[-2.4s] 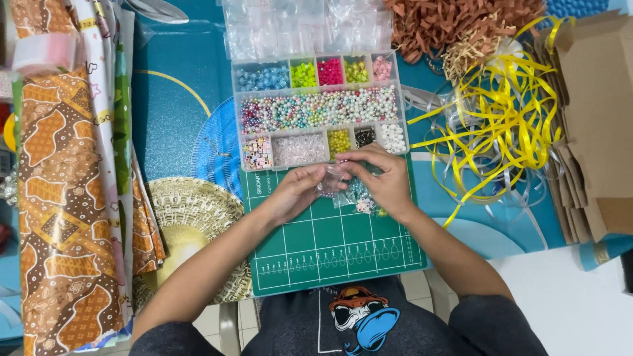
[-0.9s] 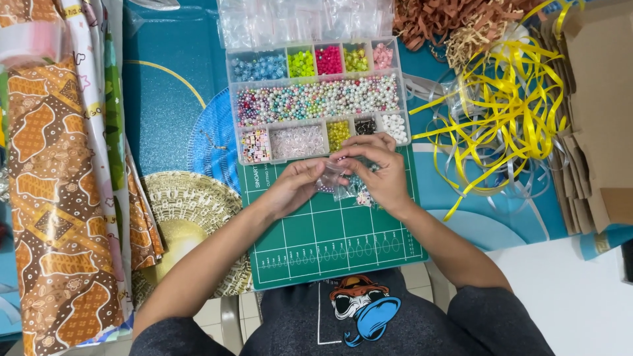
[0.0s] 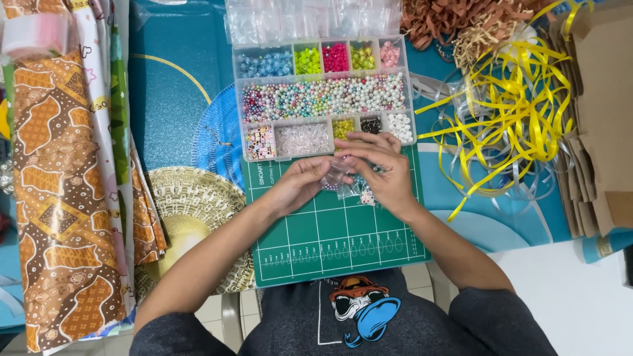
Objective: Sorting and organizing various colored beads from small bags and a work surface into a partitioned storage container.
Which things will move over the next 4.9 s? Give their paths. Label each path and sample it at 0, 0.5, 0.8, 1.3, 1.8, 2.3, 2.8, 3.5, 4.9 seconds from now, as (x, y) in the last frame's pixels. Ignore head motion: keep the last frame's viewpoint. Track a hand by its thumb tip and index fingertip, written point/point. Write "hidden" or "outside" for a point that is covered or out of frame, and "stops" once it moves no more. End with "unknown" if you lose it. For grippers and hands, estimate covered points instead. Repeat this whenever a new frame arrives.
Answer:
right hand: (345, 159)/(338, 153) (346, 158)/(335, 153) (346, 159)/(334, 153) (346, 159)/(331, 154) (314, 120)/(301, 108) (259, 110)/(249, 102) (251, 107)/(248, 101) (249, 101)/(249, 101) (349, 156)/(343, 149)

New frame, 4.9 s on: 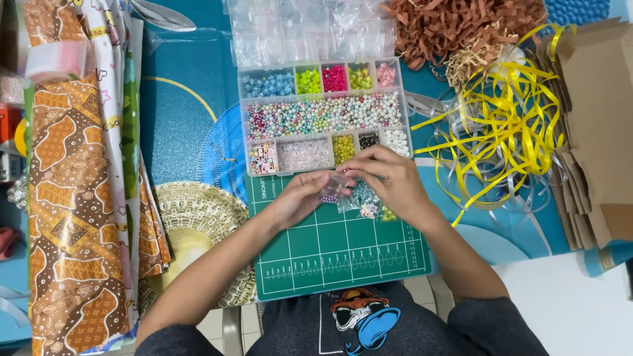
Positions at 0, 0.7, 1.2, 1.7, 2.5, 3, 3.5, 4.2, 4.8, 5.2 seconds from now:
right hand: (348, 172)/(342, 164) (351, 174)/(339, 167) (353, 170)/(340, 162) (350, 174)/(338, 166) (348, 176)/(336, 169) (349, 168)/(337, 160) (348, 166)/(338, 156) (349, 152)/(342, 145) (346, 173)/(332, 165) (342, 174)/(327, 162)

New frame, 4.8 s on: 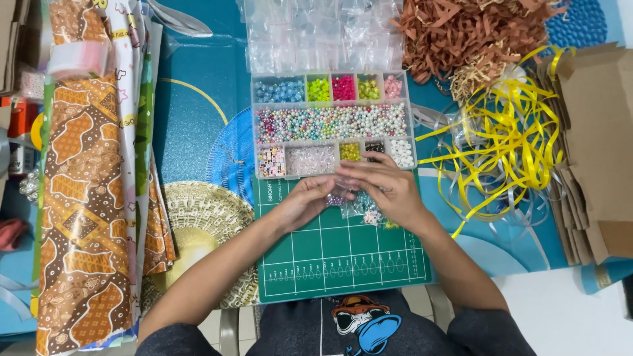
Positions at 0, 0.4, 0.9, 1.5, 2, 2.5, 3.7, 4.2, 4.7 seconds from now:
right hand: (353, 179)/(340, 170) (350, 179)/(335, 167) (350, 155)/(351, 148) (339, 150)/(344, 149) (340, 153)/(344, 149) (339, 153)/(343, 149) (298, 126)/(294, 122) (280, 117)/(274, 122) (277, 125)/(271, 121)

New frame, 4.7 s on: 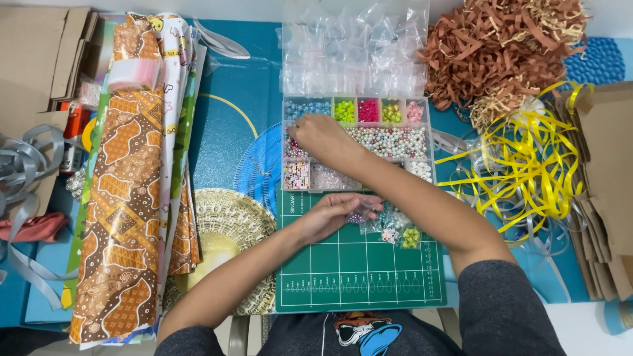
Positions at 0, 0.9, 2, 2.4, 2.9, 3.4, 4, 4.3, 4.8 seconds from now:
right hand: (304, 141)/(298, 137) (296, 138)/(296, 135) (376, 194)/(373, 188) (376, 196)/(371, 190) (378, 196)/(375, 190) (377, 196)/(371, 190) (372, 197)/(363, 191) stops

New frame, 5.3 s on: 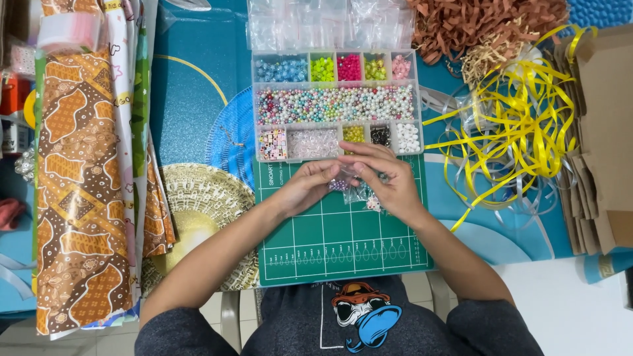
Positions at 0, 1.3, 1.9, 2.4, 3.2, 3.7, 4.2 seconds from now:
right hand: (355, 164)/(340, 157) (290, 100)/(287, 97) (285, 99)/(288, 102) (279, 99)/(264, 101) (282, 114)/(280, 108) (304, 102)/(301, 101) (313, 106)/(303, 102)

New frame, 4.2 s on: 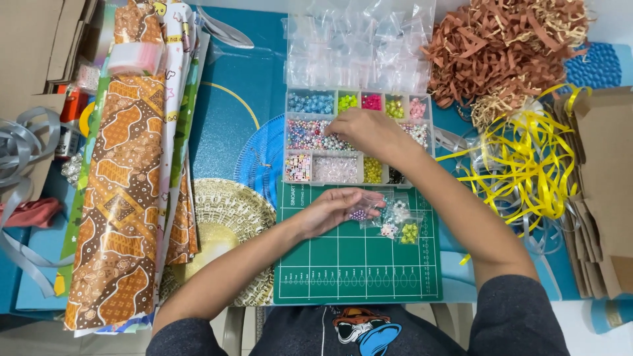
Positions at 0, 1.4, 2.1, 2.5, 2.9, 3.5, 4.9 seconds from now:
right hand: (340, 137)/(331, 134) (350, 135)/(345, 132) (376, 191)/(374, 168) (381, 172)/(369, 166) (332, 136)/(328, 132) (298, 133)/(295, 128) (305, 133)/(299, 130)

